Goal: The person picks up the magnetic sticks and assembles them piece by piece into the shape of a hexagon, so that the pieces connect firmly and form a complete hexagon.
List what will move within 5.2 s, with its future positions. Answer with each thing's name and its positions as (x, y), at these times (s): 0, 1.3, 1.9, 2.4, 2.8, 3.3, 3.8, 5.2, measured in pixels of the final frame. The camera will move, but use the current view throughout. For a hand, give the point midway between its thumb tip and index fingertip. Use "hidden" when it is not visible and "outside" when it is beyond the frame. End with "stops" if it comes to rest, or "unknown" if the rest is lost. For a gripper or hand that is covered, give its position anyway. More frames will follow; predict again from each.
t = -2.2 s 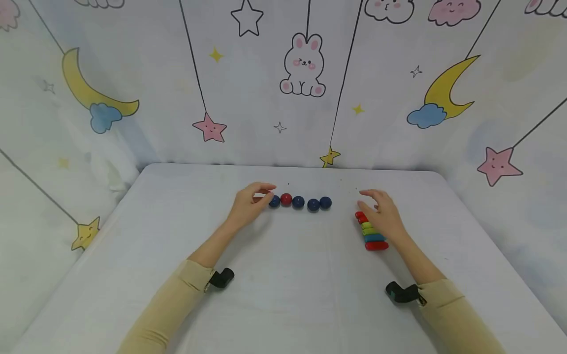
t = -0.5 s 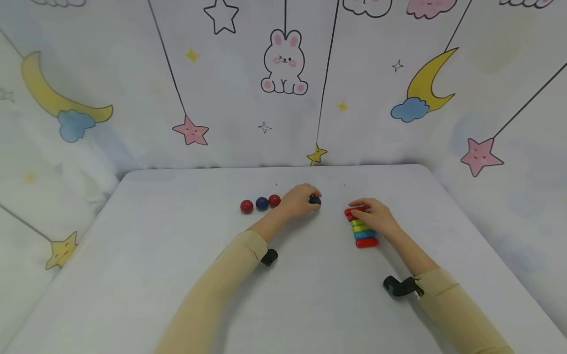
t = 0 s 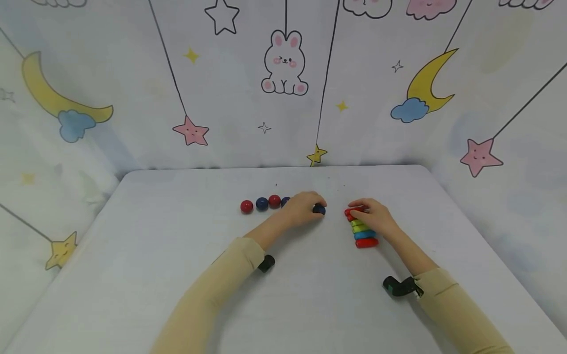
dark blue magnetic ball: (319, 210) (299, 240) (273, 256) (266, 261) stops
red magnetic stick: (353, 210) (351, 211) (340, 213) (331, 219) (333, 220) (323, 223) (303, 237) (282, 253)
left hand: (327, 211) (304, 241) (278, 258) (270, 263) stops
right hand: (354, 210) (350, 210) (340, 215) (327, 221) (333, 221) (322, 225) (302, 240) (286, 240)

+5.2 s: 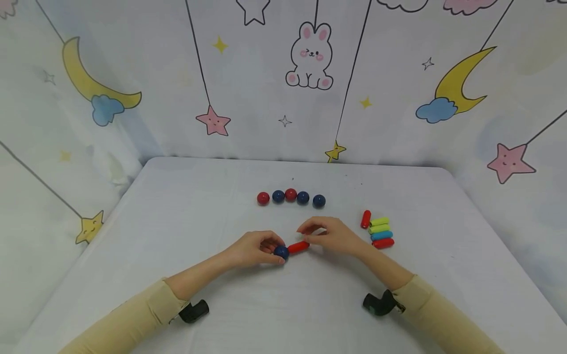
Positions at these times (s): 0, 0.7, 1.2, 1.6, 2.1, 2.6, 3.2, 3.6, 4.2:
dark blue magnetic ball: (319, 201) (319, 201) (319, 201) (317, 217) (314, 232) (312, 236) (307, 238) stops
red magnetic stick: (299, 247) (299, 246) (298, 247) (298, 245) (297, 245) (297, 245) (291, 252) stops
left hand: (285, 255) (285, 256) (284, 256) (285, 255) (285, 255) (285, 255) (304, 242) stops
right hand: (303, 235) (323, 198) (319, 202) (317, 218) (314, 233) (312, 237) (310, 239) (349, 221) (363, 221)

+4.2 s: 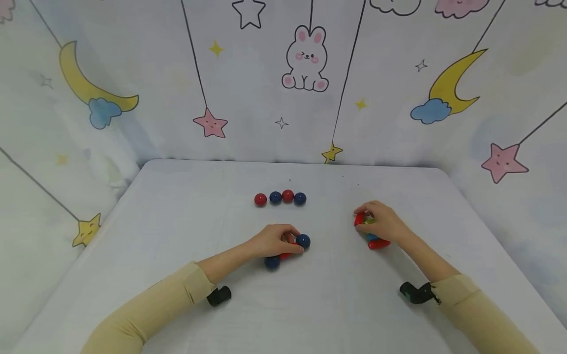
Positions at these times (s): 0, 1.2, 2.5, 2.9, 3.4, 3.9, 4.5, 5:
dark blue magnetic ball: (272, 262) (268, 264) (256, 268) (254, 269) (255, 269) (254, 268) (247, 272) (239, 275)
dark blue magnetic ball: (303, 241) (299, 243) (286, 243) (285, 243) (285, 242) (286, 244) (280, 250) (272, 253)
dark blue magnetic ball: (300, 199) (300, 199) (300, 199) (300, 199) (309, 212) (318, 229) (310, 235) (305, 238)
red magnetic stick: (285, 254) (281, 256) (271, 259) (270, 260) (270, 259) (270, 259) (263, 260) (256, 264)
red magnetic stick: (360, 219) (326, 232) (303, 239) (303, 238) (303, 238) (303, 238) (299, 241) (289, 247)
right hand: (359, 221) (325, 236) (306, 217) (301, 197) (309, 214) (317, 230) (312, 236) (318, 234)

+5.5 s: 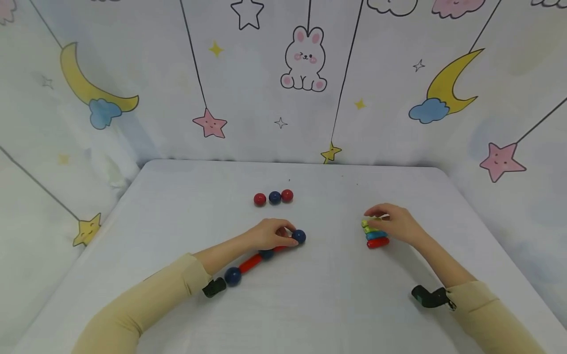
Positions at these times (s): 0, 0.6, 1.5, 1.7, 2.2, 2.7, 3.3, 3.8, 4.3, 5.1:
dark blue magnetic ball: (233, 276) (232, 276) (232, 276) (229, 277) (223, 272) hidden hidden (192, 249) stops
dark blue magnetic ball: (267, 253) (266, 253) (266, 252) (264, 253) (257, 251) (250, 252) hidden hidden hidden (229, 235)
dark blue magnetic ball: (299, 236) (298, 237) (297, 235) (296, 235) (291, 232) (286, 231) (269, 230) (268, 229) (266, 230) (273, 230)
red magnetic stick: (250, 264) (250, 264) (249, 263) (247, 264) (241, 260) (233, 261) hidden hidden hidden (211, 243)
yellow-green magnetic stick: (369, 222) (366, 220) (317, 232) (312, 233) (308, 232) (301, 235) (285, 234) stops
yellow-green magnetic stick: (371, 229) (371, 229) (371, 229) (371, 229) (371, 229) (371, 229) (372, 227) (355, 225) (334, 227) (331, 229)
left hand: (298, 239) (297, 240) (296, 238) (295, 238) (300, 237) (298, 239) (282, 237) (281, 236) (280, 235) (288, 237)
right hand: (369, 219) (365, 219) (314, 233) (309, 235) (308, 235) (316, 232) (373, 227) (355, 226) (334, 229) (289, 195)

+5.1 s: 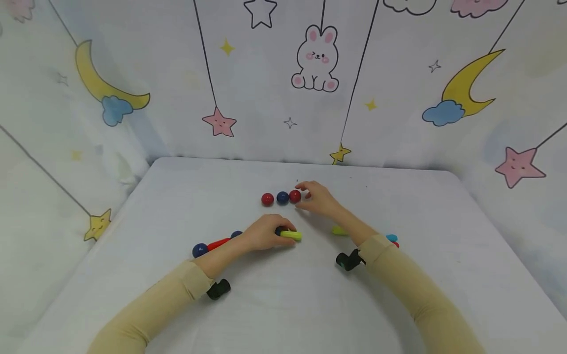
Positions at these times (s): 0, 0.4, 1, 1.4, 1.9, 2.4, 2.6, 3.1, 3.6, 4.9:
dark blue magnetic ball: (200, 251) (200, 251) (200, 250) (199, 251) (195, 253) (192, 253) (192, 253) (192, 253) (188, 253) (186, 252)
dark blue magnetic ball: (237, 235) (237, 235) (237, 235) (235, 236) (233, 238) (230, 238) (230, 238) (230, 238) (226, 239) (225, 239)
dark blue magnetic ball: (281, 231) (280, 231) (279, 230) (279, 229) hidden hidden hidden hidden hidden (259, 231)
red magnetic ball: (295, 196) (298, 201) (308, 228) (308, 233) (306, 234) (303, 234) stops
red magnetic stick: (219, 243) (219, 243) (219, 243) (217, 243) (215, 245) (212, 246) (211, 246) (211, 245) (208, 245) (205, 245)
yellow-green magnetic stick: (339, 231) (339, 231) hidden hidden hidden (343, 231) (332, 233) (319, 235) (316, 235) (315, 238)
left hand: (296, 238) (296, 238) (296, 237) (296, 236) (307, 236) (304, 237) (303, 236) (303, 237) (313, 238) (311, 241)
right hand: (298, 196) (298, 203) (309, 229) (309, 235) (314, 233) (342, 235) (332, 235) (319, 238) (320, 238) (379, 236)

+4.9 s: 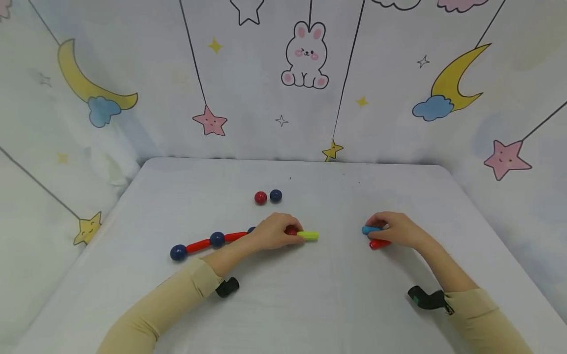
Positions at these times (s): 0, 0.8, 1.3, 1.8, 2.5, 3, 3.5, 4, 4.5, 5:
dark blue magnetic ball: (178, 253) (174, 253) (173, 253) (173, 254) (174, 254) (183, 260) (193, 265) (227, 284) (250, 293) (261, 294)
dark blue magnetic ball: (217, 239) (213, 239) (212, 239) (212, 239) (212, 239) (217, 237) (222, 235) (225, 245) (234, 256) (239, 260)
red magnetic ball: (291, 231) (287, 230) (286, 231) (286, 230) (285, 227) (288, 225) (291, 220) (288, 214) (285, 209) (284, 209)
dark blue magnetic ball: (276, 196) (276, 196) (275, 196) (305, 208) (318, 228) (321, 222) (324, 218) (320, 217) stops
red magnetic stick: (198, 246) (193, 246) (193, 247) (193, 247) (193, 246) (202, 247) (210, 248) (226, 264) (241, 274) (250, 276)
red magnetic stick: (235, 236) (231, 236) (231, 236) (231, 236) (229, 235) (235, 231) (240, 230) (241, 235) (247, 242) (250, 244)
yellow-green magnetic stick: (307, 235) (302, 234) (302, 235) (302, 234) (301, 229) (304, 225) (307, 220) (304, 217) stops
left hand: (304, 239) (300, 238) (299, 237) (300, 237) (299, 232) (237, 233) (211, 249) (228, 263) (241, 274) (246, 280)
right hand: (371, 231) (304, 201) (275, 196) (305, 210) (315, 230) (315, 226) (318, 223) (313, 222) stops

